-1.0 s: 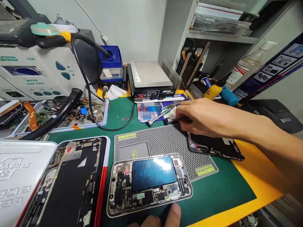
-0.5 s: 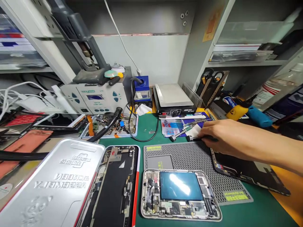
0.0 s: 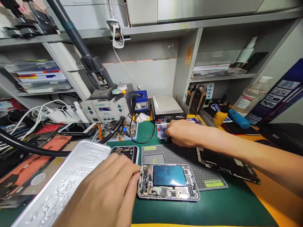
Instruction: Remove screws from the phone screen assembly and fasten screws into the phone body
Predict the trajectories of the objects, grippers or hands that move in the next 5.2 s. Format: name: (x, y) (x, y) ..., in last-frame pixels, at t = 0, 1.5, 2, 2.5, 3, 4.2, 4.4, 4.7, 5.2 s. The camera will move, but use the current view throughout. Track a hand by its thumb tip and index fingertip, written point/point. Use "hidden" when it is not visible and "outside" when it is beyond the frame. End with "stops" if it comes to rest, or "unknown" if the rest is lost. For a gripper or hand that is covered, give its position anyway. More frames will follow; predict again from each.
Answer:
green and silver precision screwdriver: hidden (162, 122) (164, 123) (176, 141) (177, 143) (181, 145) (181, 145) (182, 145) (186, 144)
left hand: (136, 176)/(142, 179) (133, 156)/(140, 156) (121, 200)/(134, 198) (151, 181)/(154, 171) (149, 181)/(156, 179) (150, 180)/(157, 185) (149, 180)/(157, 183) (150, 180)/(157, 182) (152, 186)/(157, 181)
right hand: (165, 141)/(165, 136) (159, 119)/(158, 116) (158, 119)/(158, 117) (172, 139)/(171, 139) (172, 140)/(170, 140) (175, 146)/(175, 139) (176, 146)/(178, 140) (174, 147)/(177, 140) (181, 148)/(186, 140)

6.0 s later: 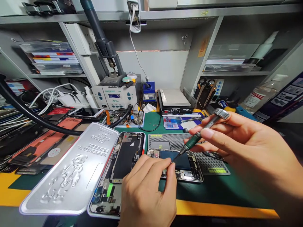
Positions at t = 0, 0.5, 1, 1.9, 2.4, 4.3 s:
green and silver precision screwdriver: (197, 137) (236, 154) (223, 160) (222, 161) (214, 157) hidden
left hand: (168, 164)/(174, 164) (182, 180)/(185, 176) (183, 181)/(190, 176) (180, 182)/(189, 178) (180, 185)/(189, 177) (188, 184)/(193, 177)
right hand: (202, 133)/(206, 126) (238, 150)/(233, 142) (223, 158)/(220, 153) (220, 155)/(220, 153) (209, 160)/(213, 150) unknown

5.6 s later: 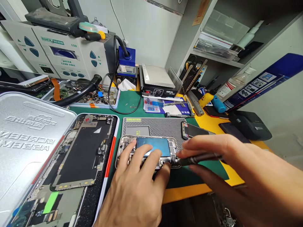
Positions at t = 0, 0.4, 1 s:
green and silver precision screwdriver: (196, 159) (198, 154) (202, 150)
right hand: (191, 167)/(181, 143) (193, 168)/(181, 137) (197, 160)/(191, 128)

